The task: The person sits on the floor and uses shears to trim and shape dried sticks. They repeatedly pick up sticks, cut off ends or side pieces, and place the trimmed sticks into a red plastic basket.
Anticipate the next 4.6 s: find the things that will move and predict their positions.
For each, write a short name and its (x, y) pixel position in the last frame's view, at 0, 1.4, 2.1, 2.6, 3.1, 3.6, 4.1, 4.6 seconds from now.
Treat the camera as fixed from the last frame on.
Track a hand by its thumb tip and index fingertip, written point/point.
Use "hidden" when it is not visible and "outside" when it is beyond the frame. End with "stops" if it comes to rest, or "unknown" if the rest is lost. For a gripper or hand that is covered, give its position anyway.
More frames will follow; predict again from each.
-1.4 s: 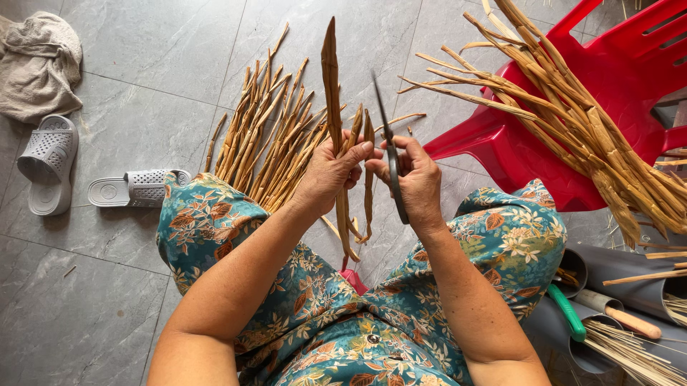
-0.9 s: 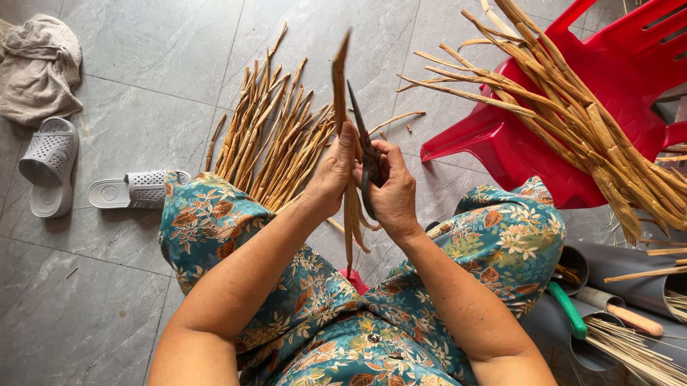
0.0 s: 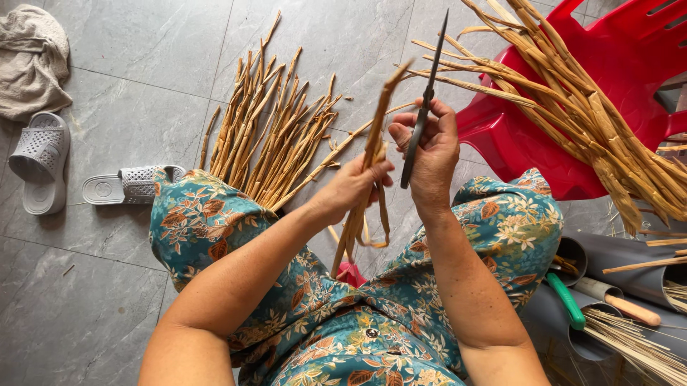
large metal shears: (426, 102) (382, 137) (373, 142) (374, 142) (376, 146) (401, 125) (396, 114) (328, 124)
small bunch of dried sticks: (367, 166) (334, 163) (334, 158) (336, 157) (339, 158) (340, 161) (345, 159) (317, 154)
left hand: (388, 163)/(390, 170) (353, 126)/(355, 124) (351, 126)/(349, 128) (356, 131)/(354, 131) (355, 134)/(354, 131) (356, 135)/(356, 132) (361, 126)/(372, 129) (321, 121)/(320, 90)
right hand: (394, 125)/(418, 103) (360, 171)/(389, 130) (348, 175)/(376, 133) (349, 175)/(378, 134) (349, 174)/(375, 142) (374, 146)/(387, 125) (368, 146)/(384, 116) (317, 155)/(335, 120)

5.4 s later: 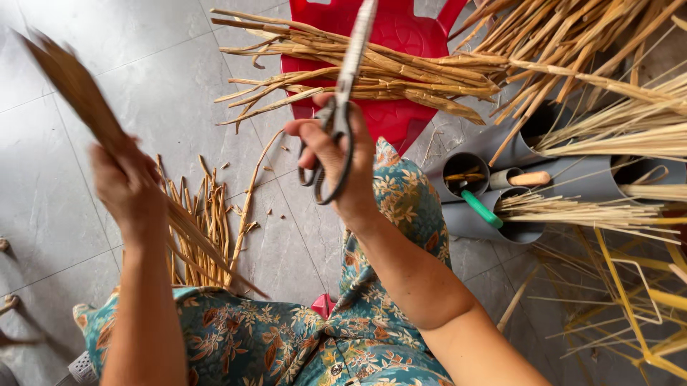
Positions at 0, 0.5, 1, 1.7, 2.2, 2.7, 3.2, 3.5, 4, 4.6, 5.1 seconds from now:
large metal shears: (343, 99) (445, 122) (439, 100) (375, 69) (316, 84) (320, 80) (319, 80) (297, 94) (251, 163) (275, 216) (266, 146)
small bunch of dried sticks: (134, 166) outside (336, 43) hidden hidden hidden hidden hidden hidden hidden hidden
small bunch of dried sticks: hidden hidden hidden hidden hidden hidden (145, 261) (32, 222) (176, 150) (169, 193) (180, 195)
left hand: (121, 143)/(136, 146) outside (395, 81)/(396, 37) (173, 265)/(173, 266) (259, 259)/(260, 260) (246, 254)/(247, 255) (152, 255)/(154, 252) (60, 221)/(50, 209) (185, 149)/(185, 132) (83, 152)/(88, 131) (198, 174)/(207, 163)
right hand: (310, 127)/(318, 103) (396, 139)/(411, 110) (401, 112)/(408, 90) (365, 93)/(360, 82) (305, 104)/(302, 91) (307, 98)/(305, 86) (303, 99)/(302, 86) (279, 125)/(281, 102) (244, 199)/(241, 161) (270, 232)/(265, 210) (269, 186)/(268, 141)

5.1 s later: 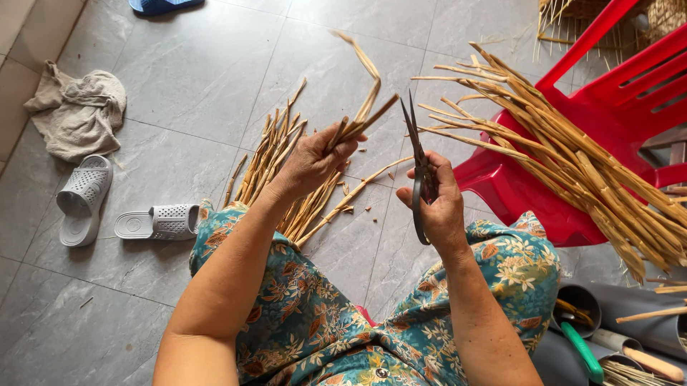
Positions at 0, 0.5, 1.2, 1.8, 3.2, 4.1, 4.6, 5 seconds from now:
large metal shears: (418, 161) (414, 174) (381, 182) (378, 194) (353, 191) (359, 178) (322, 228) (330, 228)
small bunch of dried sticks: (327, 148) (323, 155) (269, 155) (262, 156) (298, 141) (342, 181) (337, 204) (343, 173)
left hand: (354, 144)/(363, 140) (352, 156)/(358, 139) (282, 133)/(300, 114) (269, 129)/(288, 104) (271, 101)/(294, 79) (157, 100)/(199, 81) (359, 153)/(367, 155) (363, 144)/(364, 137)
right hand: (397, 192)/(419, 157) (398, 195)/(407, 169) (390, 181)/(366, 185) (390, 191)/(361, 198) (328, 217)/(345, 182) (361, 187)/(368, 165) (328, 226)/(327, 210) (349, 224)/(341, 204)

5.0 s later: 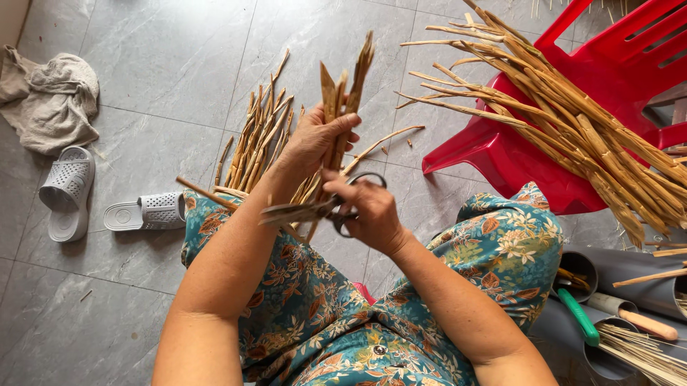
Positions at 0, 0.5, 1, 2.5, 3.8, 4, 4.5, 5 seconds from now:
large metal shears: (324, 208) (480, 111) (464, 113) (448, 112) (429, 119) stops
small bunch of dried sticks: (334, 150) (346, 176) (348, 179) (348, 185) (353, 186) (353, 187) (360, 179) (360, 179)
left hand: (353, 118)/(354, 110) (391, 168)/(393, 144) (380, 148)/(383, 143) (390, 152)/(395, 151) (389, 163)/(388, 157) (391, 159)/(388, 150) (385, 152)/(383, 152) (383, 151)/(389, 148)
right hand: (343, 203)/(333, 184) (438, 125)/(468, 104) (424, 129)/(450, 108) (414, 131)/(441, 109) (399, 146)/(412, 121) stops

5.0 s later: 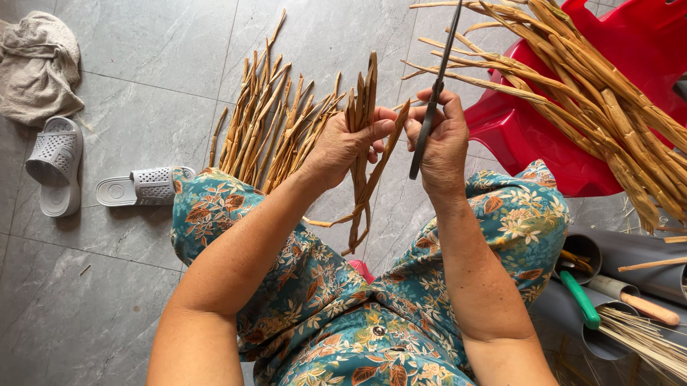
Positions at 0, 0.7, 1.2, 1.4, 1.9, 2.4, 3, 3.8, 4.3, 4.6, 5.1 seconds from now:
large metal shears: (437, 90) (393, 127) (384, 133) (383, 133) (385, 132) (387, 130) (413, 112) (427, 103) (433, 101) (417, 106) (444, 94)
small bunch of dried sticks: (362, 155) (344, 142) (346, 141) (345, 142) (347, 143) (350, 144) (361, 148) (375, 164) (377, 162) stops
left hand: (387, 126)/(393, 123) (354, 97)/(358, 91) (355, 97)/(359, 99) (356, 97)/(360, 100) (357, 97)/(361, 98) (362, 102)/(368, 104) (379, 115)/(390, 108) (397, 151)/(404, 146) (397, 140)/(403, 147) (402, 148)/(401, 157) (389, 136)/(396, 137)
right hand: (406, 119)/(423, 95) (372, 156)/(398, 119) (362, 159)/(390, 120) (361, 159)/(389, 123) (363, 157)/(389, 126) (366, 154)/(386, 128) (387, 131)/(405, 108) (401, 128)/(419, 95) (407, 122)/(427, 95) (395, 131)/(415, 98) (410, 123)/(425, 95)

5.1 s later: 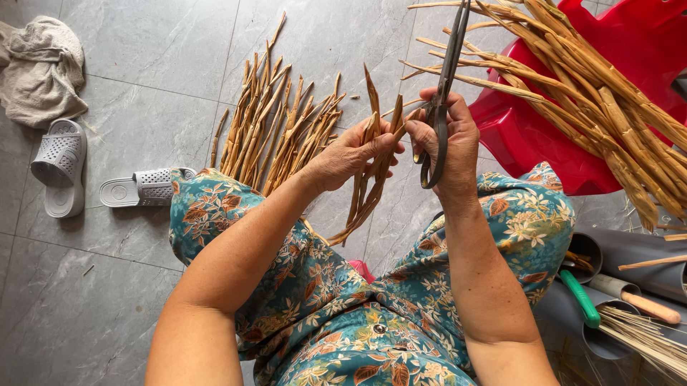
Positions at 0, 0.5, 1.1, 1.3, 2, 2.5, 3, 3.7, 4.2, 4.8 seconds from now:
large metal shears: (442, 94) (406, 121) (389, 126) (390, 125) (405, 107) (443, 95) (416, 130) (417, 150) (414, 138) (424, 122)
small bunch of dried sticks: (374, 159) (366, 146) (365, 150) (366, 150) (360, 156) (380, 158) (356, 157) (332, 139) (338, 141) (331, 139)
left hand: (388, 136)/(396, 137) (365, 107)/(380, 109) (365, 108)/(380, 113) (365, 105)/(381, 113) (382, 130)/(381, 121) (403, 148)/(406, 135) (385, 160)/(378, 147) (365, 119)/(362, 83) (370, 127)/(371, 86) (354, 116)/(354, 101)
right hand: (410, 123)/(424, 95) (376, 141)/(404, 110) (361, 147)/(389, 121) (366, 144)/(386, 122) (379, 132)/(398, 105) (413, 117)/(431, 93) (425, 148)/(425, 118) (403, 179)/(419, 147) (395, 168)/(414, 139) (398, 146)/(415, 129)

